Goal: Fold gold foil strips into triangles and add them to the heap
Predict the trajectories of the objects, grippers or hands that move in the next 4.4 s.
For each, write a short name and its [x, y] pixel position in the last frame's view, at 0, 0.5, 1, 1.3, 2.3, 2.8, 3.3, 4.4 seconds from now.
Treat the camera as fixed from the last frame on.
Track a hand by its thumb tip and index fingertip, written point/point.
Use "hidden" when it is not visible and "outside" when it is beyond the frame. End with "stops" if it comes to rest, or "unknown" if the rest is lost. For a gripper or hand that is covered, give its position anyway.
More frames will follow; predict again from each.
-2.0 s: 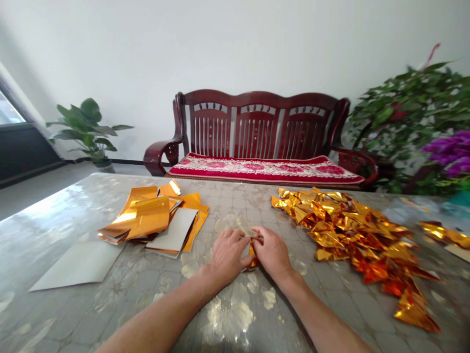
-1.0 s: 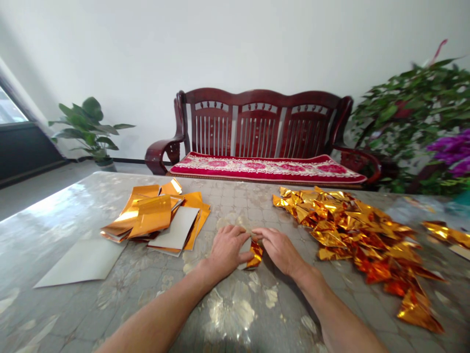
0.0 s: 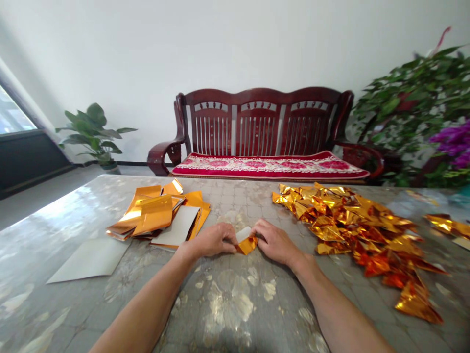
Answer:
left hand: [237, 252]/[238, 250] [233, 240]/[235, 237] [243, 251]/[242, 251] [243, 247]/[241, 252] [245, 247]/[245, 253] [242, 246]/[240, 239] [242, 245]/[233, 236] [238, 235]/[239, 229]
right hand: [260, 239]/[252, 239] [251, 241]/[249, 243] [249, 241]/[248, 241] [249, 242]/[248, 241] [261, 235]/[258, 238] [253, 237]/[252, 235] [250, 240]/[254, 243] [247, 233]/[244, 234]

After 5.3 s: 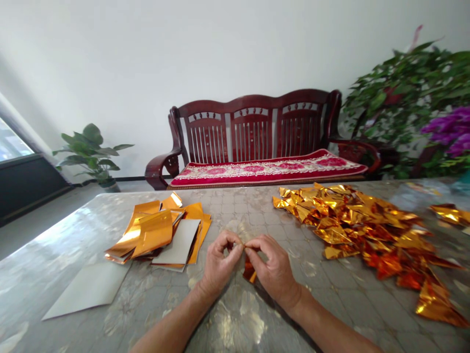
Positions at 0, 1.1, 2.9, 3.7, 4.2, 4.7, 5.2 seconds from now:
gold foil paper piece: [249, 266] [253, 265] [248, 239] [250, 248] [250, 249] [248, 250] [250, 254]
left hand: [240, 244]/[239, 250] [244, 247]/[242, 250] [239, 239]/[237, 250] [242, 248]/[244, 245] [241, 248]/[245, 251] [241, 247]/[230, 238] [243, 253]/[236, 244]
right hand: [249, 247]/[246, 250] [252, 246]/[250, 253] [259, 238]/[260, 242] [259, 245]/[260, 232] [257, 243]/[260, 246] [260, 244]/[248, 235] [263, 247]/[251, 242]

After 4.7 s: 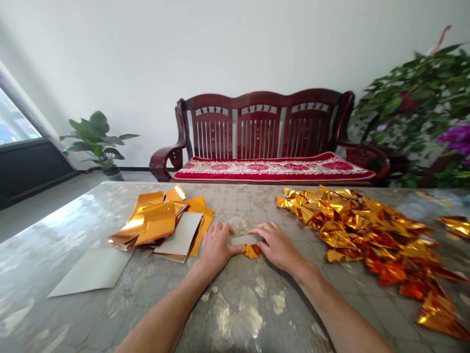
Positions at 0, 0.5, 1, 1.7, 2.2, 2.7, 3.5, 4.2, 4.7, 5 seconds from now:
gold foil paper piece: [249, 247] [250, 251] [251, 251] [252, 253] [253, 254] [254, 259] [253, 249] [254, 241] [253, 245] [252, 248]
left hand: [243, 244]/[232, 233] [244, 250]/[237, 240] [241, 247]/[241, 246] [240, 250]/[240, 254] [244, 249]/[237, 254] [245, 257]/[239, 255] [247, 246]/[250, 250] [244, 240]/[244, 242] [245, 241]/[248, 243] [244, 243]/[247, 249]
right hand: [261, 242]/[250, 232] [264, 245]/[252, 239] [263, 245]/[258, 244] [262, 246]/[256, 251] [262, 246]/[264, 253] [263, 251]/[263, 250] [264, 244]/[264, 247] [266, 238]/[268, 242] [261, 242]/[263, 245] [261, 240]/[261, 245]

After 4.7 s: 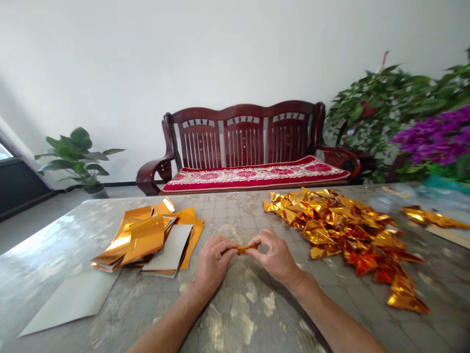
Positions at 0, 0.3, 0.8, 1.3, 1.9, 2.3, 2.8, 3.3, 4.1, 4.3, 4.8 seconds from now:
gold foil paper piece: [242, 250] [241, 254] [237, 245] [243, 251] [242, 259] [240, 259] [241, 255] [236, 244] [238, 243] [239, 244] [242, 246]
left hand: [234, 247]/[237, 249] [234, 249]/[237, 255] [233, 247]/[236, 253] [230, 246]/[237, 250] [236, 243]/[234, 249] [235, 248]/[234, 252] [233, 243]/[230, 248] [227, 238]/[223, 243] [229, 241]/[222, 245] [231, 242]/[223, 245] [234, 245]/[225, 245]
right hand: [248, 247]/[250, 249] [249, 244]/[249, 250] [239, 244]/[241, 239] [245, 242]/[240, 243] [240, 249]/[234, 252] [240, 252]/[236, 257] [245, 242]/[239, 249] [248, 240]/[246, 238] [254, 235]/[247, 235] [252, 235]/[248, 237] [252, 237]/[256, 243]

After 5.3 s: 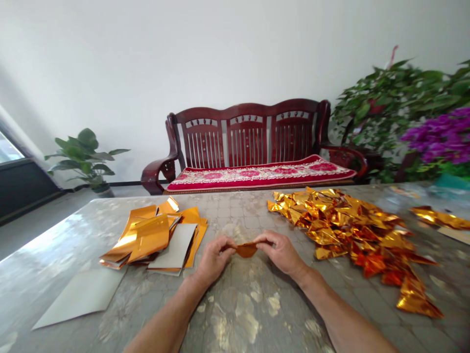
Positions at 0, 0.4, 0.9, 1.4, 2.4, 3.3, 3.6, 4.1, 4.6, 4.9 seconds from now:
left hand: [233, 250]/[235, 251] [233, 252]/[238, 252] [235, 256]/[238, 259] [237, 256]/[248, 260] [238, 248]/[236, 243] [242, 247]/[233, 237] [243, 246]/[233, 236] [243, 243]/[231, 242] [240, 241]/[231, 239] [240, 240]/[229, 241]
right hand: [258, 245]/[253, 245] [258, 250]/[252, 250] [260, 250]/[252, 253] [261, 253]/[252, 257] [256, 248]/[255, 244] [250, 246]/[250, 239] [250, 245]/[249, 238] [249, 246]/[247, 241] [248, 241]/[250, 239] [247, 241]/[249, 240]

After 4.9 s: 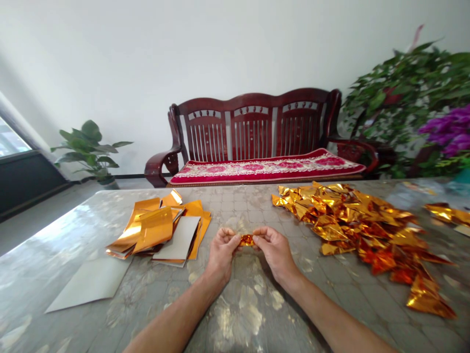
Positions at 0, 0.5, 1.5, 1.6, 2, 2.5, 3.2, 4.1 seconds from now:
left hand: [244, 234]/[233, 235] [237, 228]/[234, 226] [246, 240]/[240, 231] [246, 239]/[239, 230] [246, 237]/[235, 230] [247, 239]/[236, 231] [245, 238]/[239, 236] [247, 236]/[242, 239]
right hand: [251, 235]/[254, 235] [257, 228]/[253, 230] [251, 241]/[251, 230] [251, 241]/[250, 231] [251, 239]/[249, 231] stops

